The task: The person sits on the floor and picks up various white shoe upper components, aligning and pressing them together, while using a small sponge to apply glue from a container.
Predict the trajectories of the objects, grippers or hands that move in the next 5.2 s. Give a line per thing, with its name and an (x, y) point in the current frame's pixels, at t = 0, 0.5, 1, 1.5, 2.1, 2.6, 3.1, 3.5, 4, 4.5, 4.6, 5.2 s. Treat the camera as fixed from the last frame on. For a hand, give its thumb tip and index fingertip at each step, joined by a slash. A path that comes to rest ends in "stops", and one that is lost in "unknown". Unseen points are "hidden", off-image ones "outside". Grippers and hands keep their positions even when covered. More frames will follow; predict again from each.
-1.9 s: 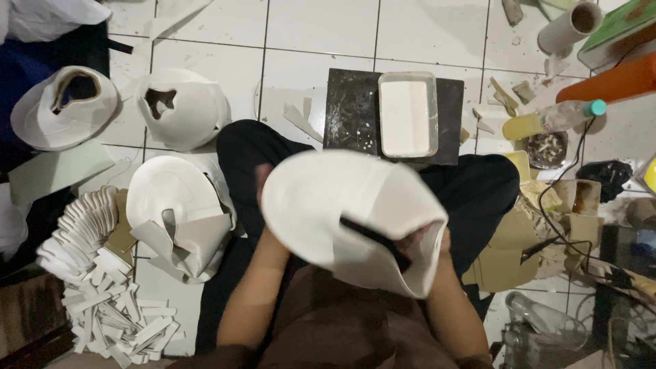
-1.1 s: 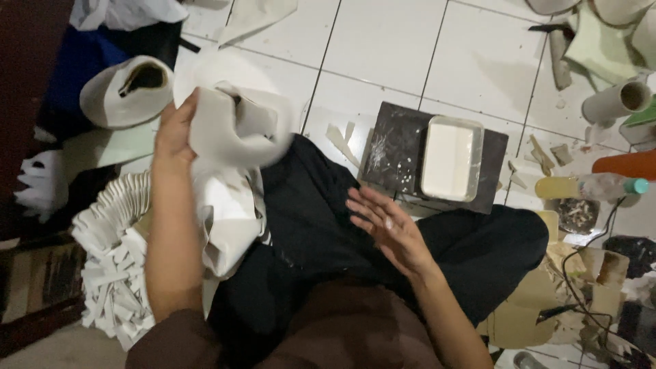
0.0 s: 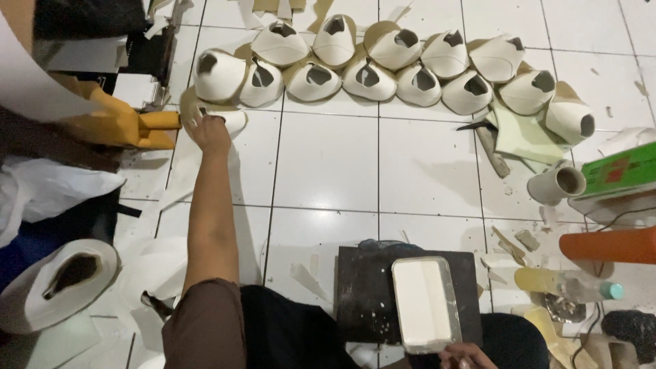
white shoe upper: (217, 119) (310, 240) outside outside outside outside (286, 319) (154, 298) stops
white shoe upper: (219, 76) (219, 76) (219, 76) (219, 76) (219, 76) (219, 76) (219, 76) (219, 76) (219, 76) (205, 83) (222, 116) (347, 331)
left hand: (221, 130)/(216, 117) (298, 200)/(301, 203) outside/(315, 321) (286, 335)/(316, 315) (271, 368)/(304, 335) outside/(292, 351) (252, 325)/(264, 311) (143, 274)/(123, 287) (232, 123)/(228, 112) (195, 82)/(197, 76) (201, 97)/(203, 80) outside/(317, 324)

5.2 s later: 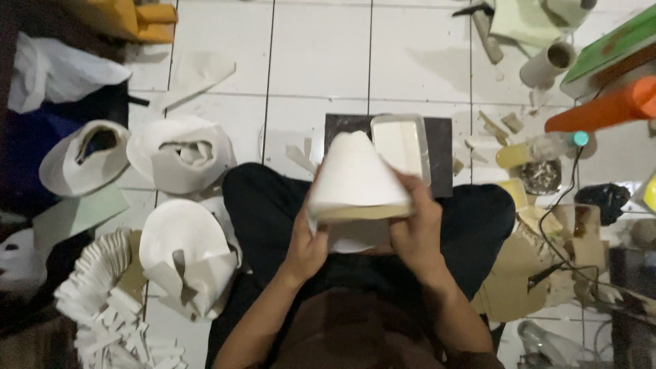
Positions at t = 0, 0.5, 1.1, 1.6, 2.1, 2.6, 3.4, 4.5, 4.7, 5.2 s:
white shoe upper: (357, 190) (346, 253) (371, 213) (360, 218) (345, 205) (173, 140) (161, 163) stops
white shoe upper: outside outside outside outside outside outside outside (374, 185) (343, 217) (374, 262)
left hand: (343, 226)/(329, 178) (305, 197)/(338, 189) (278, 213)/(325, 198) (314, 209)/(325, 199) (293, 208)/(318, 199) (169, 152)/(176, 147) (257, 15)/outside (359, 273)/(326, 160) (322, 222)/(337, 179) (338, 236)/(350, 217)
right hand: (384, 201)/(388, 177) (435, 216)/(409, 239) (451, 238)/(420, 227) (449, 226)/(422, 233) (410, 239)/(386, 224) (391, 216)/(370, 192) (511, 234)/(503, 223) (410, 185)/(426, 143) (357, 256)/(358, 243) (461, 229)/(424, 221)

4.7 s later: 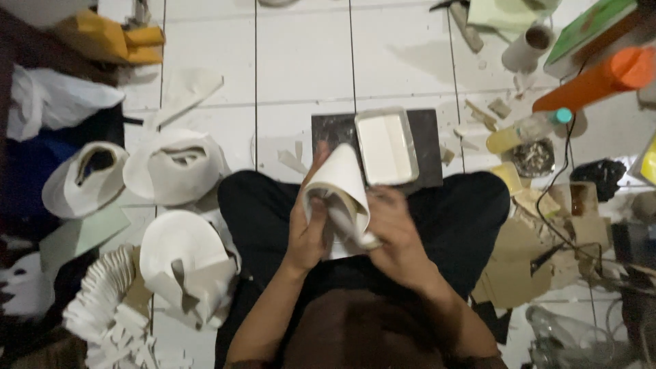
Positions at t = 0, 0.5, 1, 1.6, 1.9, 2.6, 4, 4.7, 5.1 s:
white shoe upper: (338, 200) (371, 239) (353, 263) (232, 172) (139, 178) stops
white shoe upper: outside outside outside outside outside outside (350, 289) (343, 299) (322, 239)
left hand: (319, 204)/(330, 165) (336, 219)/(346, 201) (304, 221)/(314, 223) (177, 164)/(184, 172) (140, 177)/(113, 184) (286, 24)/outside (298, 233)/(319, 225) (312, 242)/(323, 244) (249, 235)/(274, 220)
right hand: (355, 235)/(354, 222) (451, 204)/(415, 198) (441, 230)/(424, 223) (383, 227)/(352, 198) (379, 230)/(358, 213) (459, 189)/(453, 184) (405, 243)/(394, 243) (423, 251)/(381, 261) (383, 257)/(342, 243)

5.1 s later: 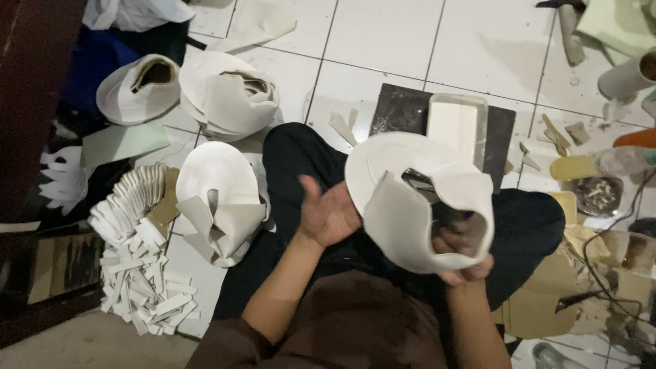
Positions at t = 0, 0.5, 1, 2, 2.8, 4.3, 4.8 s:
white shoe upper: (420, 200) (233, 90) (233, 90) (233, 90) (233, 90) hidden hidden
white shoe upper: outside outside outside (390, 166) (386, 223) (208, 93) (211, 72)
left hand: (329, 180)/(359, 172) (198, 113)/(172, 114) outside (372, 102)/(365, 75) (352, 163)/(378, 164) (174, 99)/(160, 111) (266, 176)/(271, 171)
right hand: (469, 237)/(430, 212) (427, 222)/(413, 200) (559, 218)/(562, 214) (429, 171)/(451, 123) (474, 196)/(451, 199) (381, 191)/(363, 171) (481, 32)/(486, 5)

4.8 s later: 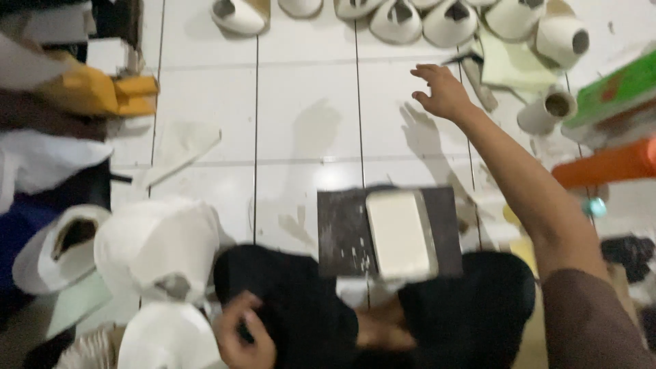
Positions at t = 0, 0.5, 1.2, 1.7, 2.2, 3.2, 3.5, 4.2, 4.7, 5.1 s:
white shoe upper: (396, 22) (396, 24) (314, 281) (330, 321) (331, 328) (281, 191) (293, 193) stops
white shoe upper: (449, 24) (449, 24) (449, 24) (449, 24) (449, 24) (449, 24) (460, 15) (459, 62) outside outside
left hand: (246, 311)/(250, 301) (251, 295)/(261, 294) (278, 277)/(270, 251) (255, 259)/(303, 265) (288, 302)/(293, 296) (254, 201)/(235, 197) (245, 202)/(237, 197) (320, 196)/(262, 162) (318, 279)/(309, 238) (294, 287)/(331, 289)
right hand: (416, 95)/(413, 71) (409, 22)/(408, 13) (349, 293)/(367, 230) (386, 251)/(369, 247) (407, 279)/(377, 295) (459, 148)/(450, 151) (465, 49)/(468, 17) (506, 35)/(499, 35) (381, 273)/(387, 240) (417, 285)/(405, 277)

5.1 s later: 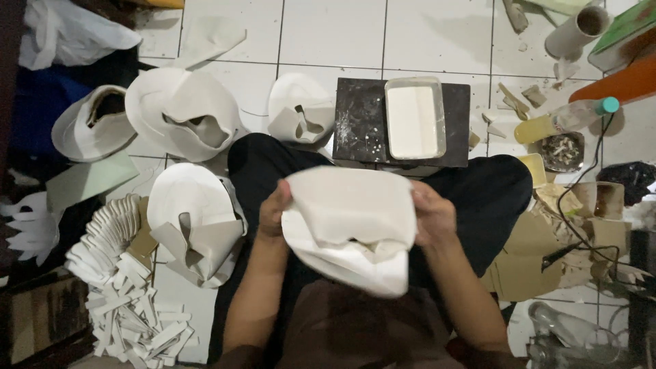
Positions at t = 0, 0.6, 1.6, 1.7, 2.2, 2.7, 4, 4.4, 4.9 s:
white shoe upper: (351, 228) (333, 229) (306, 103) (314, 94) (314, 94) (314, 94) (314, 94) (314, 94) hidden
white shoe upper: outside outside outside outside outside outside (385, 200) (366, 182) (327, 75)
left hand: (289, 179)/(323, 185) (283, 200)/(298, 198) (263, 130)/(255, 124) (249, 139)/(250, 137) (244, 152)/(244, 147) (375, 111)/(309, 37) (334, 159)/(360, 160) (336, 179)/(349, 173) (272, 95)/(293, 75)
right hand: (407, 203)/(396, 195) (410, 223)/(387, 244) (525, 29)/(527, 24) (534, 29)/(540, 25) outside outside (451, 156)/(431, 153) (463, 145)/(412, 155) (421, 85)/(390, 91)

